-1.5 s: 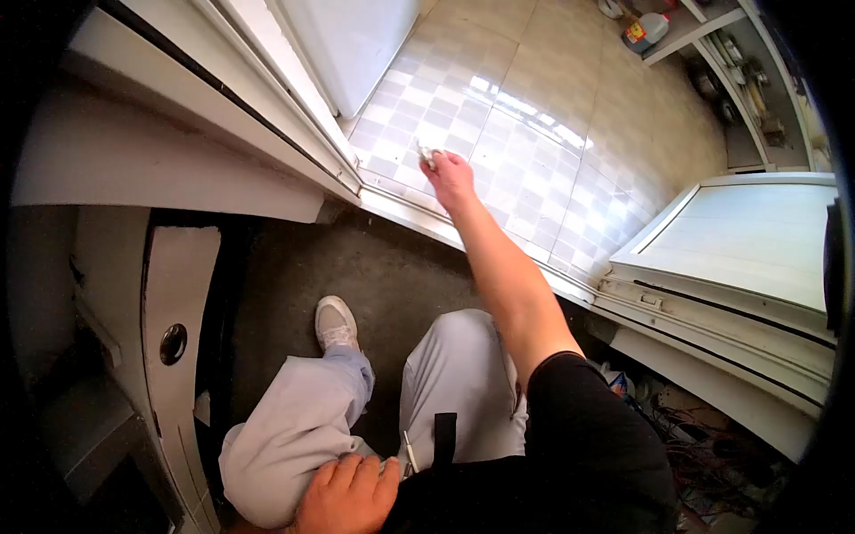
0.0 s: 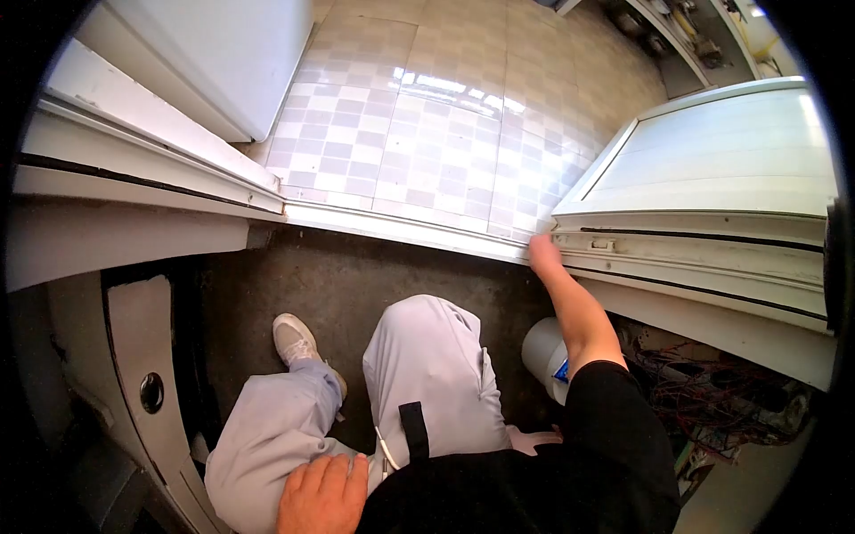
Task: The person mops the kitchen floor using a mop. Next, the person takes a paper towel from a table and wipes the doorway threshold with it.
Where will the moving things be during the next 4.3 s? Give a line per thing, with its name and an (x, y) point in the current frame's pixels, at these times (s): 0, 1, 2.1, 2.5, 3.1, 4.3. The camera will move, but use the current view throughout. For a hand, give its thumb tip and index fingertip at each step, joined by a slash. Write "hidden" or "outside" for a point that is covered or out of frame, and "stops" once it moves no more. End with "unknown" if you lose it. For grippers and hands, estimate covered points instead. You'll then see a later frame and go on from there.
crumpled white paper towel: (545, 228) hidden (348, 193) (328, 183) (284, 207) (425, 183)
left hand: (355, 491)/(358, 463) (351, 496)/(357, 461) (339, 493)/(340, 468) (341, 491)/(342, 468) (339, 479)/(338, 456) (321, 473)/(323, 455)
right hand: (538, 252)/(536, 246) (496, 242)/(496, 236) (352, 202)/(350, 196) (329, 186)/(335, 177) (292, 212)/(288, 206) (431, 188)/(430, 177)

